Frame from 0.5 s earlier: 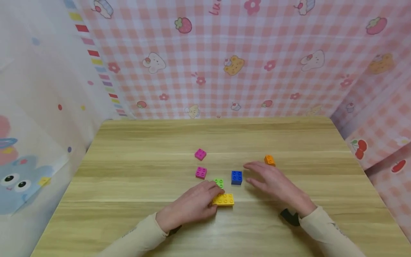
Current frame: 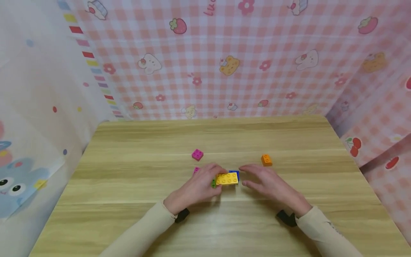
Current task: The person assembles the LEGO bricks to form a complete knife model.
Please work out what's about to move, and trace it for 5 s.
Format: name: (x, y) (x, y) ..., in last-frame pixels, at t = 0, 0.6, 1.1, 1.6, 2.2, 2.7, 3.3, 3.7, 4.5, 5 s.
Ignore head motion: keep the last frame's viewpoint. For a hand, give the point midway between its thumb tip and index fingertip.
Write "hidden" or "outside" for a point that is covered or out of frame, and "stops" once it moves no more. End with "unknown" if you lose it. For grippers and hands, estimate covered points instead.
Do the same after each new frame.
yellow flat rectangular brick: (227, 178) (232, 173) (236, 173) (234, 174) stops
left hand: (222, 178) (229, 172) (232, 173) (230, 173) (230, 174) (230, 174) (226, 169) (207, 155) (200, 152) (198, 153)
right hand: (238, 173) (236, 172) (238, 171) (236, 174) (235, 173) (249, 159) (242, 166) (235, 174) stops

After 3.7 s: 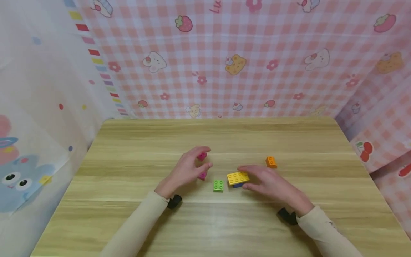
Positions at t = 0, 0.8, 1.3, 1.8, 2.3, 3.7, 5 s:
magenta square brick: (202, 156) (201, 154) (200, 154) (207, 157) (220, 165) (238, 174) (238, 176)
left hand: (210, 155) (203, 152) (201, 153) (209, 156) (219, 164) (236, 173) (236, 174)

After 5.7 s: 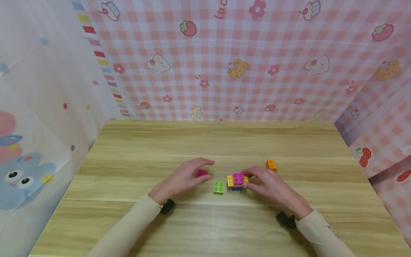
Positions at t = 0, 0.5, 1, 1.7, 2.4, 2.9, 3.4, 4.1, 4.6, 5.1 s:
magenta square brick: (202, 174) (202, 174) (202, 175) (203, 174) (211, 174) (228, 175) (238, 175) stops
left hand: (211, 169) (204, 171) (202, 173) (203, 173) (211, 173) (226, 175) (238, 175) (239, 175) (238, 175) (232, 174)

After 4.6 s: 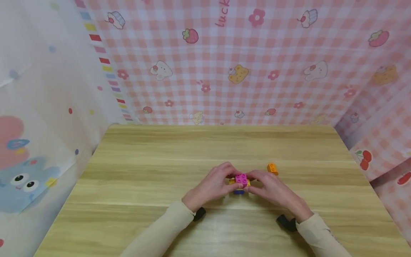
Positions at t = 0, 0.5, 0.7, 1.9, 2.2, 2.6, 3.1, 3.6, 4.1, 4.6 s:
lime green square brick: (222, 192) (222, 192) (222, 192) (220, 190) (218, 187) (218, 185) (219, 182) (224, 180) (234, 178) (242, 177)
left hand: (239, 179) (234, 178) (226, 181) (218, 188) (217, 185) (217, 183) (217, 180) (222, 179) (232, 177) (240, 175)

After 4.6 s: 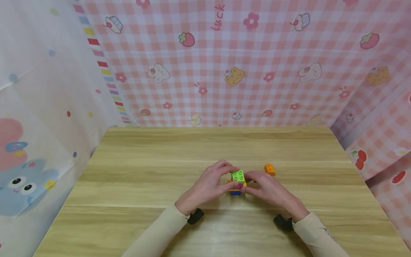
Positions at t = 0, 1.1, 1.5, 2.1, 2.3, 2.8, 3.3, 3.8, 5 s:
orange sloped brick: (270, 169) (270, 169) (270, 169) (270, 169) (270, 169) (269, 169) (265, 167) (260, 166) (241, 172)
right hand: (237, 182) (237, 182) (237, 181) (256, 168) (261, 165) (264, 167) (261, 165) (257, 164) (239, 171)

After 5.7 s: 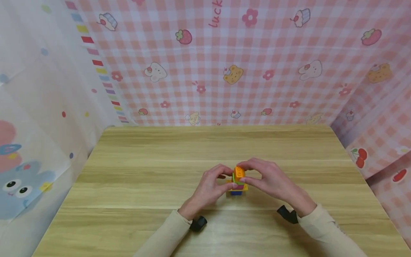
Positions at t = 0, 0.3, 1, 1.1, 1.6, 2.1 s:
blue square brick: (236, 193) (236, 193) (236, 193) (236, 193) (232, 199) (226, 204)
yellow flat rectangular brick: (237, 188) (237, 188) (237, 188) (237, 189) (234, 192) (226, 194)
magenta square brick: (238, 188) (237, 189) (236, 190) (235, 190) (234, 192) (227, 190)
magenta square brick: (238, 186) (238, 187) (238, 187) (237, 188) (234, 188) (227, 184)
lime green square brick: (237, 181) (237, 182) (236, 182) (236, 182) (235, 183) (227, 177)
orange sloped brick: (239, 173) (239, 175) (238, 175) (239, 175) (235, 173) (228, 167)
left hand: (234, 178) (234, 178) (234, 179) (233, 179) (226, 175) (203, 172)
right hand: (237, 173) (236, 175) (238, 176) (237, 175) (235, 172) (228, 167)

